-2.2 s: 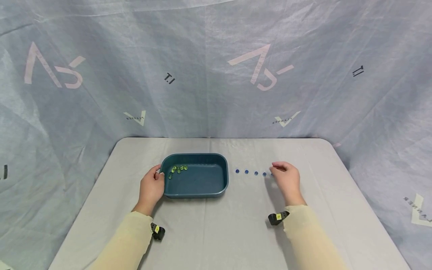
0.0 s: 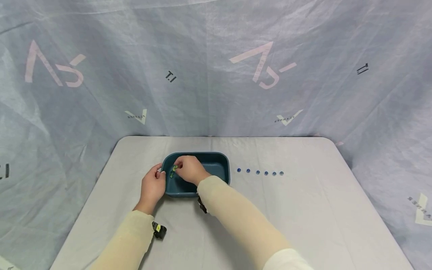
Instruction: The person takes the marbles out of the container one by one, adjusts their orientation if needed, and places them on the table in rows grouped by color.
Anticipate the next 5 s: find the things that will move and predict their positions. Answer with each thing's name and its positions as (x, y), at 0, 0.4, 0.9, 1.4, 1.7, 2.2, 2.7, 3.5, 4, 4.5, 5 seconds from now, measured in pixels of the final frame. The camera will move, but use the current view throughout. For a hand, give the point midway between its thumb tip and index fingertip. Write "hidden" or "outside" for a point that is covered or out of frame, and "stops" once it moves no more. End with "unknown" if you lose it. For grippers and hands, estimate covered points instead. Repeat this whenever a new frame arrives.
blue glass marble: hidden hidden hidden hidden hidden hidden (172, 172) (190, 170) (214, 167) (237, 164) (265, 166)
right hand: (175, 168) (172, 170) (171, 171) (170, 175) (169, 177) (169, 177) (173, 174) (190, 172) (214, 168) (239, 165) (266, 167)

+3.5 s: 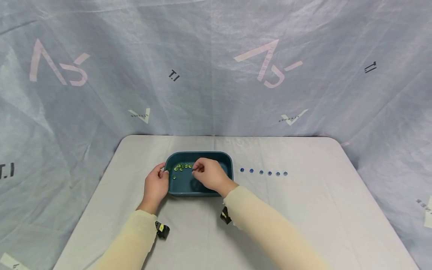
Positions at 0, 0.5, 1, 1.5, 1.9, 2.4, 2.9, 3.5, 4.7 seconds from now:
blue glass marble: (193, 170) (217, 167) (241, 164) (269, 167) (287, 169) (296, 171) (296, 172) (295, 173) hidden
right hand: (193, 172) (217, 168) (242, 165) (270, 167) (288, 170) (298, 170) (298, 173) (297, 174) (270, 162)

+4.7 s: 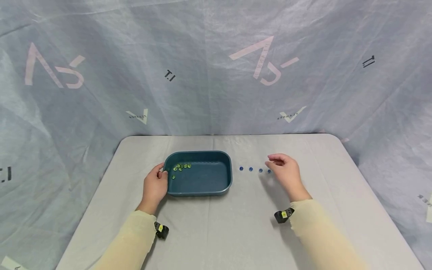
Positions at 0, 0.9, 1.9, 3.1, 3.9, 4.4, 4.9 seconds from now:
right hand: (268, 160) (221, 159) (189, 158) (186, 166) (187, 170) stops

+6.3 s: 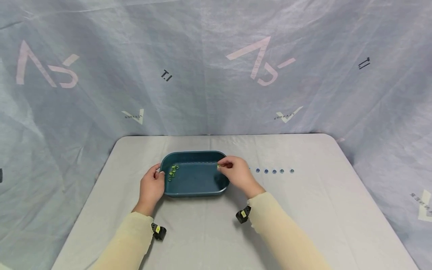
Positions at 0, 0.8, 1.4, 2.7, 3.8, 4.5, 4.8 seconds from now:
yellow-green glass marble: (219, 167) (238, 172) (238, 176) (238, 177) (238, 178) hidden hidden
right hand: (218, 167) (239, 172) (239, 177) (238, 179) (238, 178) (223, 164) (206, 164)

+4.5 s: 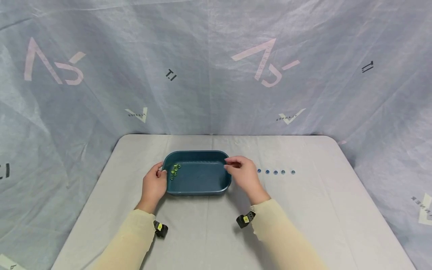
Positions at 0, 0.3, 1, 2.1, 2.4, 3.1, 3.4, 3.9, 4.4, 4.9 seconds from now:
green glass marble: (172, 178) (172, 178) (172, 178) (172, 178) (172, 178) (172, 178) (172, 178) (173, 176) (179, 177) (193, 176)
right hand: (226, 164) (209, 164) (180, 171) (173, 177) (173, 177) (171, 182) (172, 181) (174, 177) (179, 177) (192, 176)

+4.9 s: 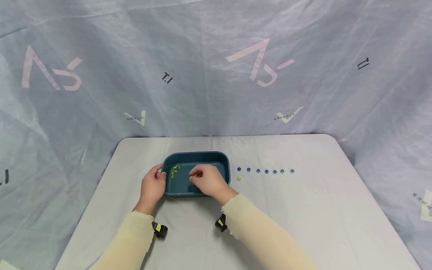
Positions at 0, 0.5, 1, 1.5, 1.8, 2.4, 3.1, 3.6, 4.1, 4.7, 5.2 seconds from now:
green glass marble: (191, 177) (213, 177) (239, 173) (251, 172) (250, 174) (249, 177) (248, 177) (248, 177) (248, 177) (248, 177) (230, 169)
right hand: (190, 177) (212, 176) (240, 173) (252, 172) (252, 174) (250, 179) (249, 178) (248, 179) (249, 179) (250, 178) (230, 167)

